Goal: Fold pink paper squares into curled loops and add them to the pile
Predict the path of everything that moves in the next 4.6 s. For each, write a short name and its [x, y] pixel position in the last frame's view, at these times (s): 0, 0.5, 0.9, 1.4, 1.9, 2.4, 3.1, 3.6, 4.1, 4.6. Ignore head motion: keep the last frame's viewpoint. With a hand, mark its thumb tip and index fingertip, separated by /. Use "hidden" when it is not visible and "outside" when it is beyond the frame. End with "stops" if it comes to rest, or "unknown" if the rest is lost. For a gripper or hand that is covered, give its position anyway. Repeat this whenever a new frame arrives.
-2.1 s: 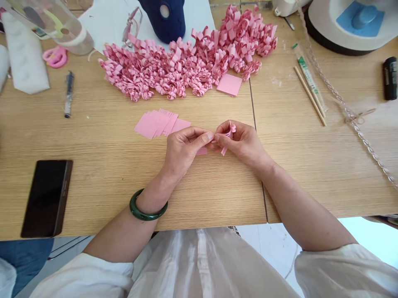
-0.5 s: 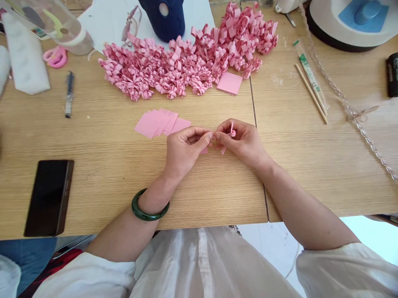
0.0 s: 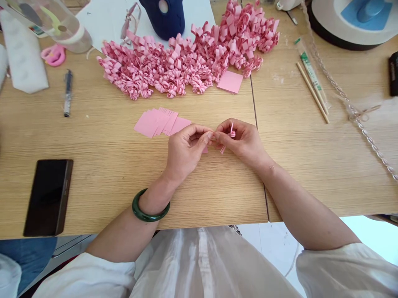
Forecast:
pink paper piece with curled loops: [227, 136] [229, 135] [223, 137] [223, 137] [224, 135] [224, 135] [215, 132] [201, 126] [207, 128] [207, 131]
left hand: [215, 133]/[213, 134] [215, 130]/[217, 129] [213, 132]/[213, 135] [214, 131]/[208, 136] [207, 121]/[214, 131] [212, 128]/[213, 129] [205, 125]/[209, 126] [193, 122]/[196, 120] [193, 126]/[196, 125] [193, 128]/[194, 128]
right hand: [208, 133]/[218, 137] [210, 130]/[221, 136] [212, 133]/[216, 134] [207, 137]/[214, 136] [211, 128]/[219, 133] [211, 131]/[218, 133] [201, 126]/[210, 129] [194, 122]/[199, 124] [194, 125]/[198, 127] [193, 127]/[198, 130]

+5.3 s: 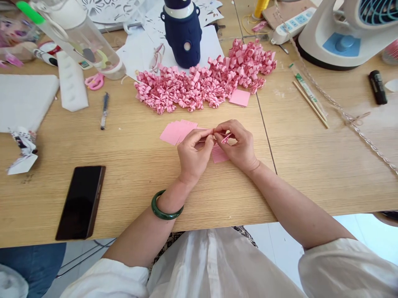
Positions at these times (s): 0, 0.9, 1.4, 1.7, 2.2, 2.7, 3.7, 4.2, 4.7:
pink paper piece with curled loops: [224, 138] [222, 137] [218, 133] [217, 134] [216, 135] [214, 136] [216, 136] [215, 136] [217, 134]
left hand: [213, 135]/[217, 132] [215, 134]/[217, 134] [208, 128]/[207, 130] [206, 128]/[206, 130] [206, 131]/[210, 133] [206, 130]/[210, 133] [207, 130]/[209, 130] [210, 131]/[208, 132] [211, 130]/[209, 133]
right hand: [216, 134]/[215, 136] [212, 132]/[219, 133] [229, 119]/[216, 131] [223, 122]/[218, 135] [221, 124]/[217, 135] [219, 126]/[217, 138] [220, 125]/[219, 138] [217, 129]/[216, 135] [220, 125]/[221, 139]

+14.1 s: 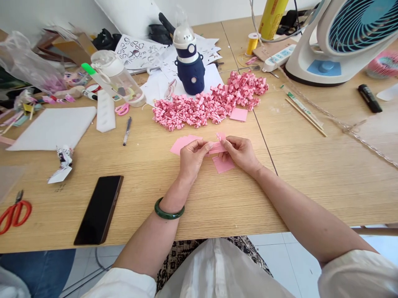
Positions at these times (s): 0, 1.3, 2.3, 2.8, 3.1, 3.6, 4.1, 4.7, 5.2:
left hand: [214, 142]/[211, 143] [210, 139]/[213, 140] [211, 142]/[214, 141] [214, 143]/[212, 145] [214, 144]/[211, 145] [215, 143]/[210, 145] [216, 146]/[211, 147] [204, 134]/[213, 138] [212, 143]/[215, 142]

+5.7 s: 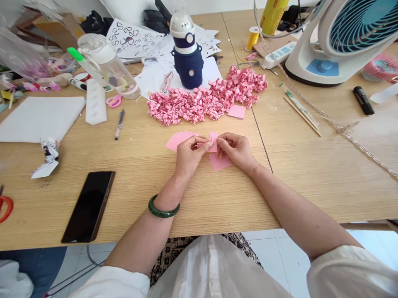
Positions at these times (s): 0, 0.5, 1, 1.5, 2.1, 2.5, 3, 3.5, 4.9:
pink paper piece with curled loops: [213, 144] [211, 144] [212, 145] [213, 144] [213, 146] [209, 143] [213, 143] [215, 140] [225, 140]
left hand: [213, 142]/[210, 142] [210, 135]/[212, 134] [210, 138]/[213, 139] [210, 140]/[212, 139] [214, 144]/[211, 144] [219, 146]/[208, 145] [216, 142]/[210, 133] [209, 135]/[208, 137] [214, 139]/[214, 141]
right hand: [215, 139]/[217, 145] [215, 139]/[217, 145] [215, 140]/[217, 145] [214, 140]/[217, 145] [216, 142]/[216, 146] [215, 142]/[215, 146] [218, 136]/[221, 142] [220, 132]/[219, 134] [215, 141]/[218, 143]

